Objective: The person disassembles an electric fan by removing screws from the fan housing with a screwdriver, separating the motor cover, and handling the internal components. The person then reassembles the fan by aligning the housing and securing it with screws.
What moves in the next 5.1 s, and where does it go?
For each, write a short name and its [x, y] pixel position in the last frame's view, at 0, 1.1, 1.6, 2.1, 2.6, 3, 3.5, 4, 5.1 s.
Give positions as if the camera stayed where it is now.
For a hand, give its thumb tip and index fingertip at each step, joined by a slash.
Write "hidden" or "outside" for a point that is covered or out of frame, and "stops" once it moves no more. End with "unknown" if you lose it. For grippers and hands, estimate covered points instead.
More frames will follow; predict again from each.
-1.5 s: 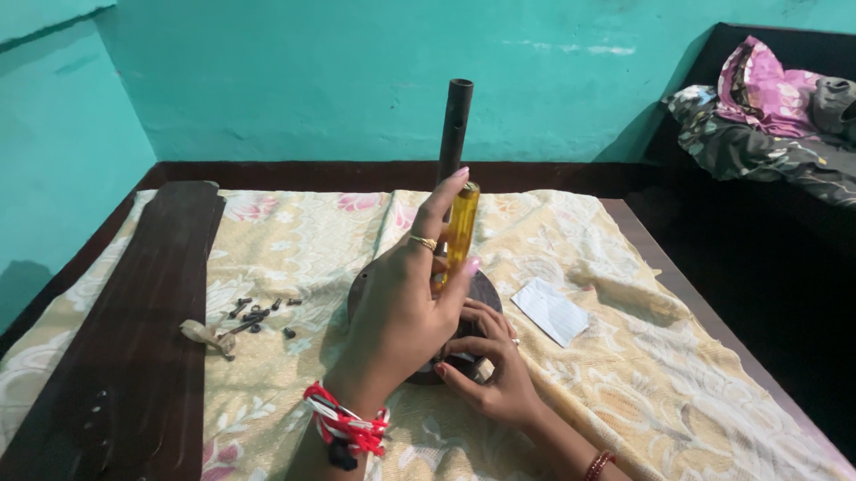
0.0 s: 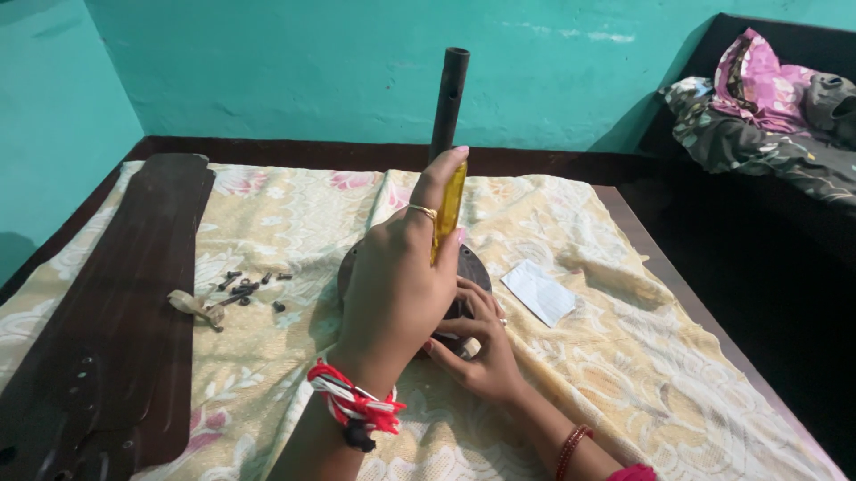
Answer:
left hand: [467, 227]/[457, 137] [467, 233]/[461, 141] [460, 237]/[457, 139] [469, 234]/[452, 140] [465, 239]/[449, 136] [470, 243]/[463, 138] [464, 254]/[452, 144] stops

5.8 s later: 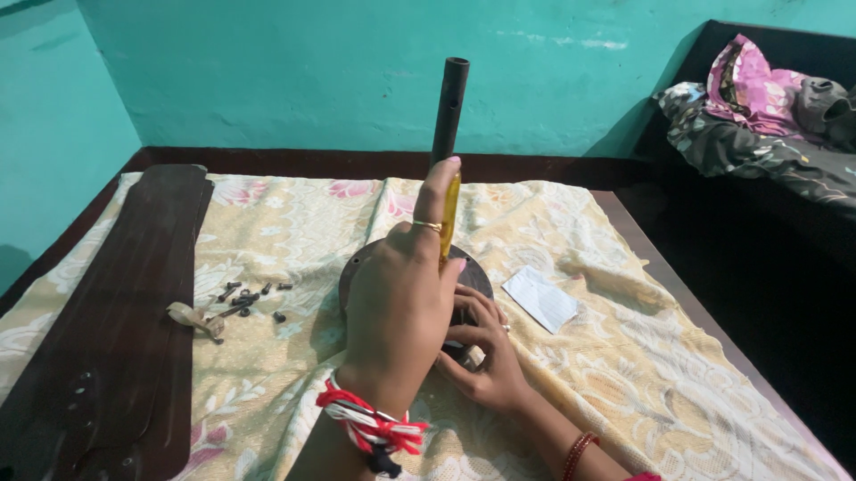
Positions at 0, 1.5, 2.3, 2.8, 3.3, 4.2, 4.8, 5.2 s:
yellow-handled screwdriver: [448, 232] [465, 237] [454, 227] [456, 232] stops
left hand: [459, 260]/[441, 154] [472, 263]/[465, 158] [469, 238]/[471, 148] [470, 246]/[468, 156] [462, 249]/[451, 152] [471, 263]/[452, 152] stops

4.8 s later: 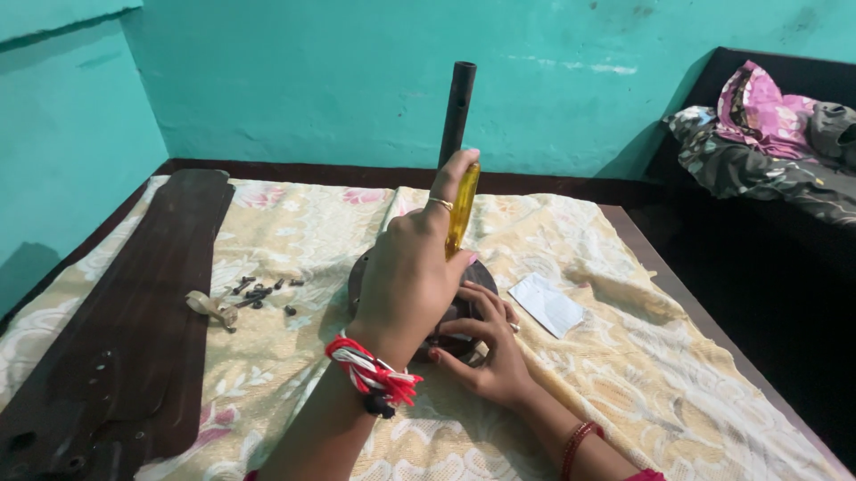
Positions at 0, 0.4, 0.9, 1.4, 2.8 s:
yellow-handled screwdriver: [459, 222] [462, 224] [458, 221] [479, 226] hidden
left hand: [480, 254]/[464, 148] [476, 253]/[463, 148] [473, 251]/[462, 144] [480, 261]/[485, 161] [304, 294]/[315, 252]
right hand: [438, 358]/[441, 335] [439, 360]/[438, 333] [433, 362]/[438, 336] [434, 360]/[437, 331] [415, 374]/[410, 344]

